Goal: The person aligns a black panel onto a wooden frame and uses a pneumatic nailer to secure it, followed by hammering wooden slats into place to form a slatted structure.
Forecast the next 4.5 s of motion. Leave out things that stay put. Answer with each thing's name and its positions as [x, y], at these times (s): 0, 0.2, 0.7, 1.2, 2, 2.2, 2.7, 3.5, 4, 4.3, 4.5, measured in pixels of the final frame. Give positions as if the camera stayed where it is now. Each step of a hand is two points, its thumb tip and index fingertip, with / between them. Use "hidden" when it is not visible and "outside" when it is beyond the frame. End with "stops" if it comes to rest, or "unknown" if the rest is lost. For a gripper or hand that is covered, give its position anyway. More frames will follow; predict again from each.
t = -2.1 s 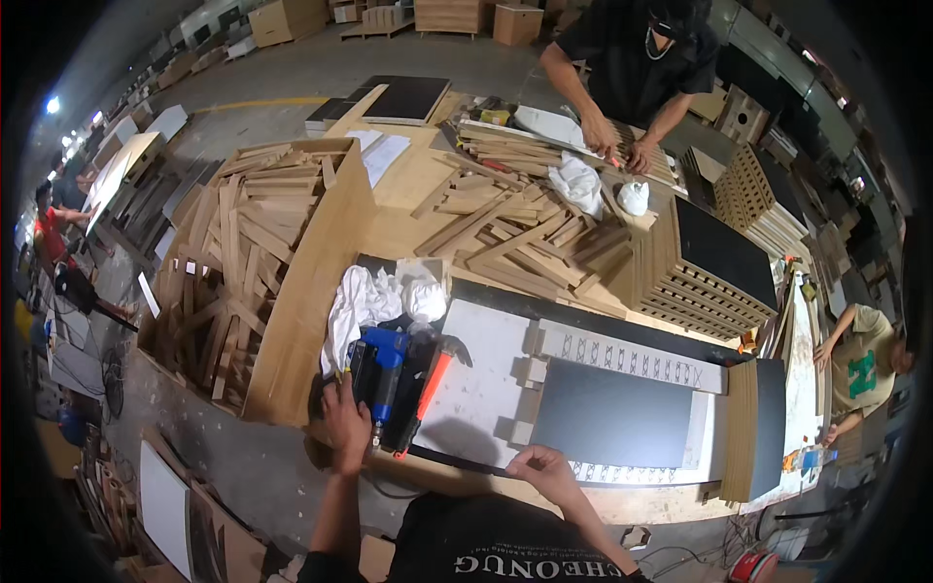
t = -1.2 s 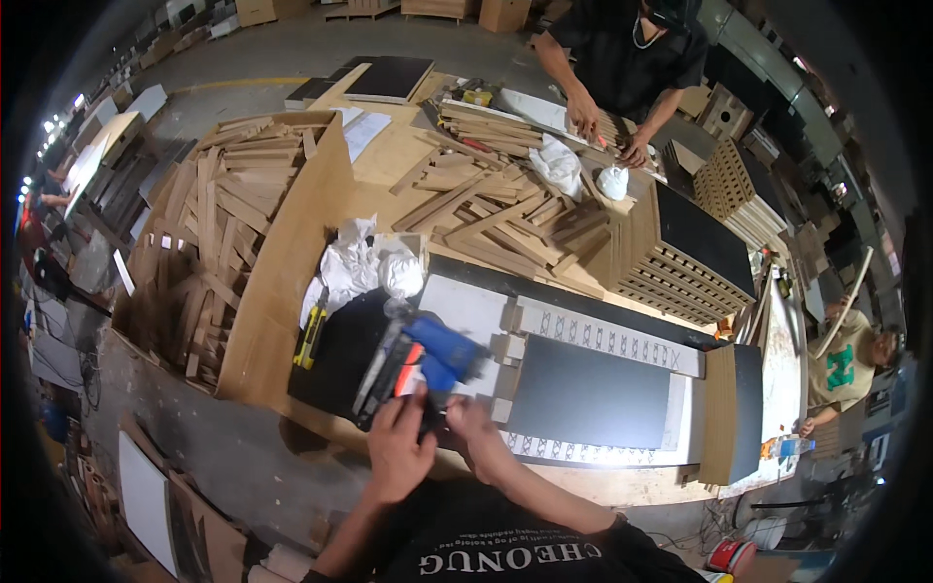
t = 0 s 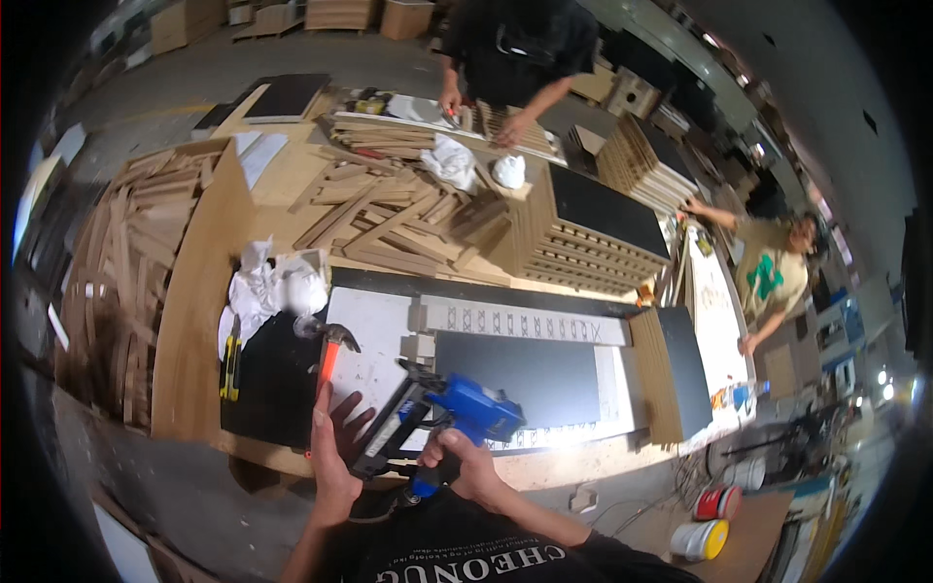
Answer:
blue pneumatic nail gun: [445, 420] [384, 424] [348, 364] [379, 341] [385, 339] [388, 341] [395, 338] [387, 342] [415, 341] stops
left hand: [314, 414]/[338, 388] [347, 468]/[320, 423] [348, 395]/[347, 374] [379, 362]/[359, 326] [393, 359]/[370, 334] [394, 357]/[374, 332] [404, 359]/[378, 329] [397, 362]/[368, 333] [424, 360]/[399, 334] [420, 362]/[396, 334] [430, 363]/[405, 337]
right hand: [452, 432]/[445, 446] [383, 474]/[374, 460] [500, 410]/[509, 364] [534, 413]/[533, 366] stops

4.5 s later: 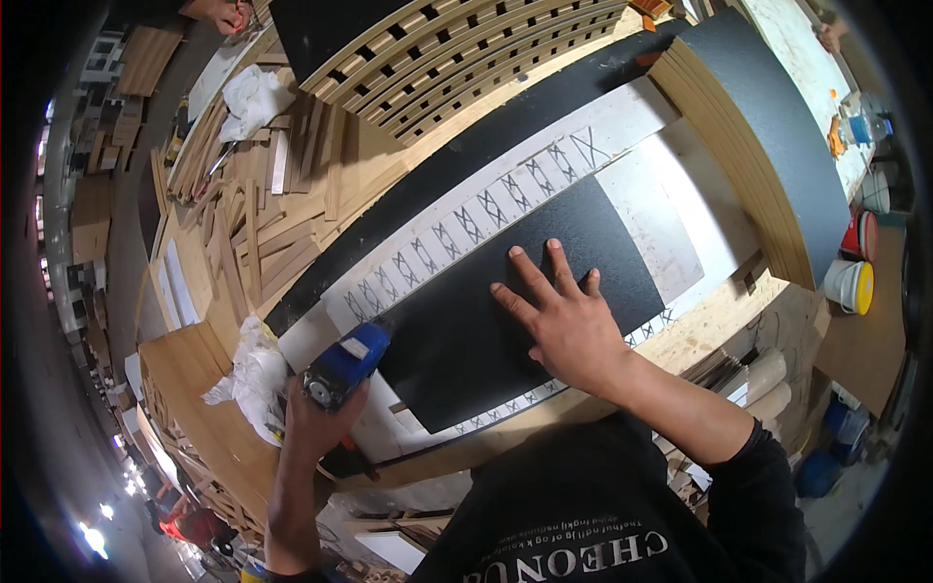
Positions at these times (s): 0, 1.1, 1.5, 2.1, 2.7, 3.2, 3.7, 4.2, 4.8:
blue pneumatic nail gun: [345, 366] [366, 340] [378, 328] [391, 319] [401, 309] [408, 303] [410, 301] [431, 285] [439, 278]
left hand: [366, 389]/[335, 367] [388, 365]/[347, 346] [398, 357]/[370, 339] [413, 347]/[393, 328] [426, 340]/[404, 330] [430, 329]/[412, 319] [431, 326]/[410, 316] [453, 315]/[427, 309] [465, 308]/[435, 299]

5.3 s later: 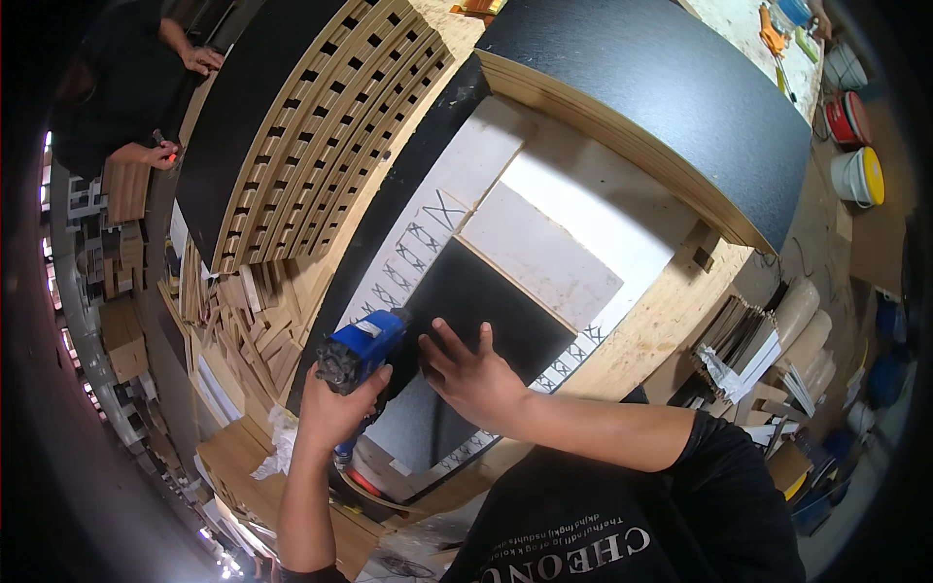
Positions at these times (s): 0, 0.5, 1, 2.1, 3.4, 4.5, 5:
blue pneumatic nail gun: [364, 351] [364, 351] [375, 337] [384, 315] [384, 317] [398, 295] [394, 316]
left hand: [387, 372]/[374, 368] [389, 367]/[374, 370] [399, 350]/[388, 359] [411, 329]/[398, 339] [413, 333]/[396, 339] [427, 308]/[406, 317] [428, 334]/[405, 338]
right hand: [455, 389]/[429, 359] [469, 362]/[449, 328] [510, 293]/[513, 274] [508, 297]/[511, 280] unknown

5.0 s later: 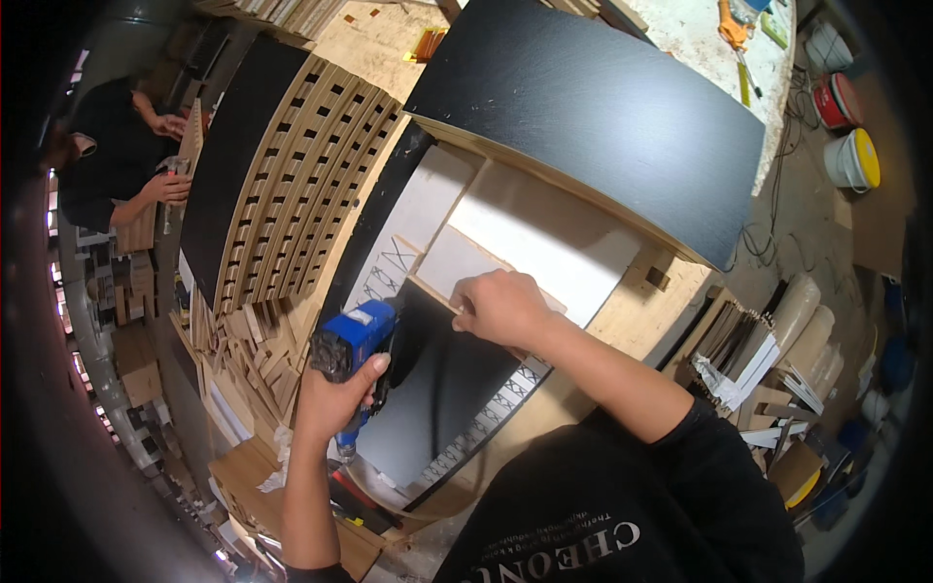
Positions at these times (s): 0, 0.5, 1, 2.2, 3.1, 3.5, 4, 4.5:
blue pneumatic nail gun: [359, 345] [348, 522] [381, 518] [373, 510] [365, 497] [360, 494] [370, 503] [367, 500]
left hand: [385, 360]/[371, 364] [365, 530]/[359, 523] [397, 526]/[388, 518] [384, 509]/[378, 507] [365, 500]/[362, 494] [364, 498]/[360, 492] [376, 506]/[372, 499] [382, 505]/[375, 502]
right hand: [463, 324]/[468, 309] [452, 396]/[426, 361] [420, 463]/[395, 443] [470, 358]/[473, 317] [487, 325]/[491, 300] [486, 329]/[496, 308] [424, 459]/[410, 446] [466, 363]/[456, 338]

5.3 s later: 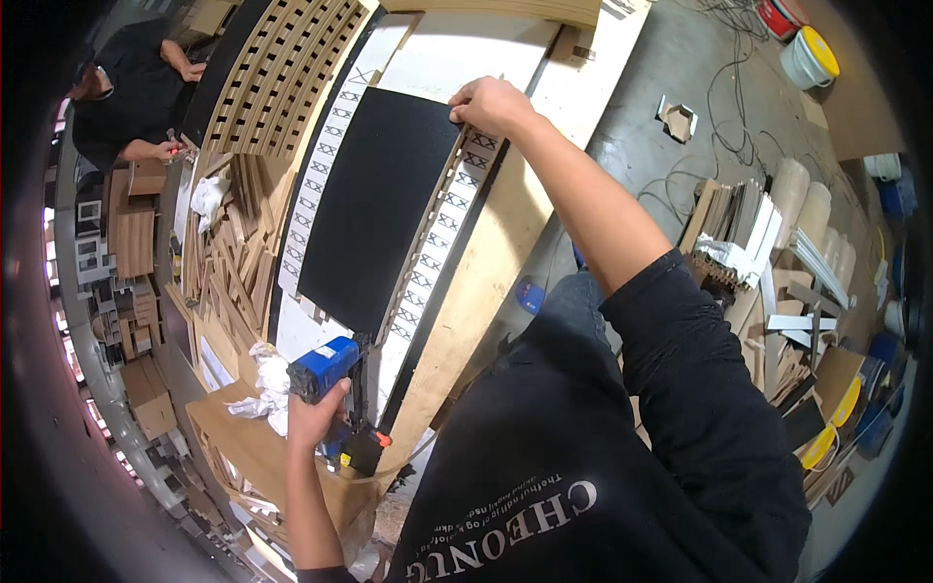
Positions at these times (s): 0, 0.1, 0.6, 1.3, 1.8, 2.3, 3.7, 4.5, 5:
blue pneumatic nail gun: [332, 376] [332, 375] [333, 363] [332, 362] [337, 346] [336, 343] [343, 306] [346, 291] [349, 278]
left hand: [344, 383]/[335, 379] [344, 379]/[336, 377] [344, 367]/[337, 367] [344, 367]/[334, 367] [346, 354]/[337, 355] [349, 350]/[336, 352] [354, 313]/[344, 314] [356, 295]/[347, 292] [361, 281]/[350, 283]

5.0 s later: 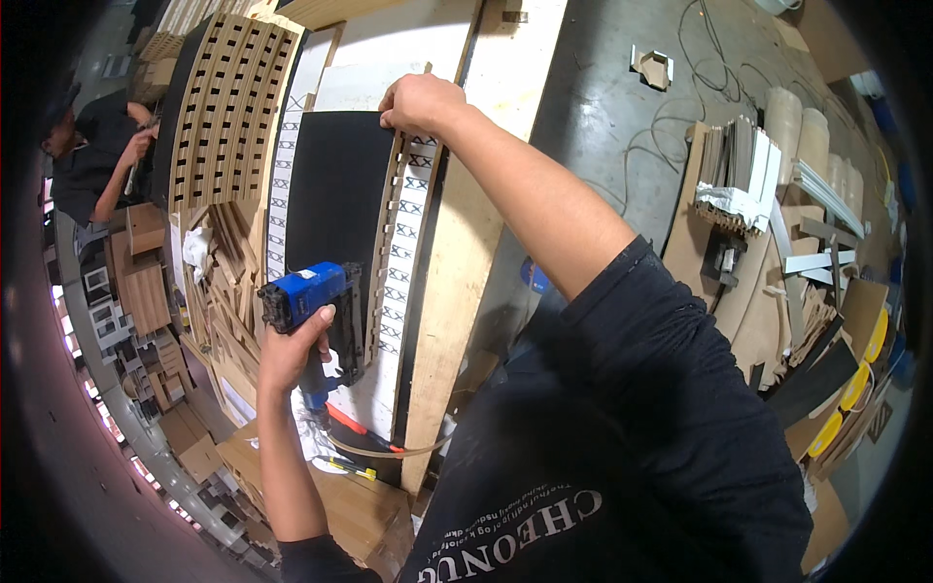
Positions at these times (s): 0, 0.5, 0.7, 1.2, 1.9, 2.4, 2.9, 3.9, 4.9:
blue pneumatic nail gun: [319, 308] [317, 289] [318, 290] [313, 285] [318, 268] [321, 246] [318, 241] [351, 252] [284, 419]
left hand: [329, 310]/[323, 311] [326, 284]/[322, 285] [328, 286]/[322, 284] [322, 281]/[317, 277] [327, 261]/[321, 260] [329, 234]/[323, 237] [330, 231]/[322, 237] [390, 362]/[323, 345] [311, 441]/[302, 418]
right hand: [390, 123]/[398, 114] [388, 125]/[396, 115] [389, 124]/[396, 115] [390, 127]/[395, 117] [394, 127]/[395, 118] [385, 131]/[387, 124] [388, 128]/[391, 121] [408, 305]/[417, 300] [373, 469]/[333, 437]

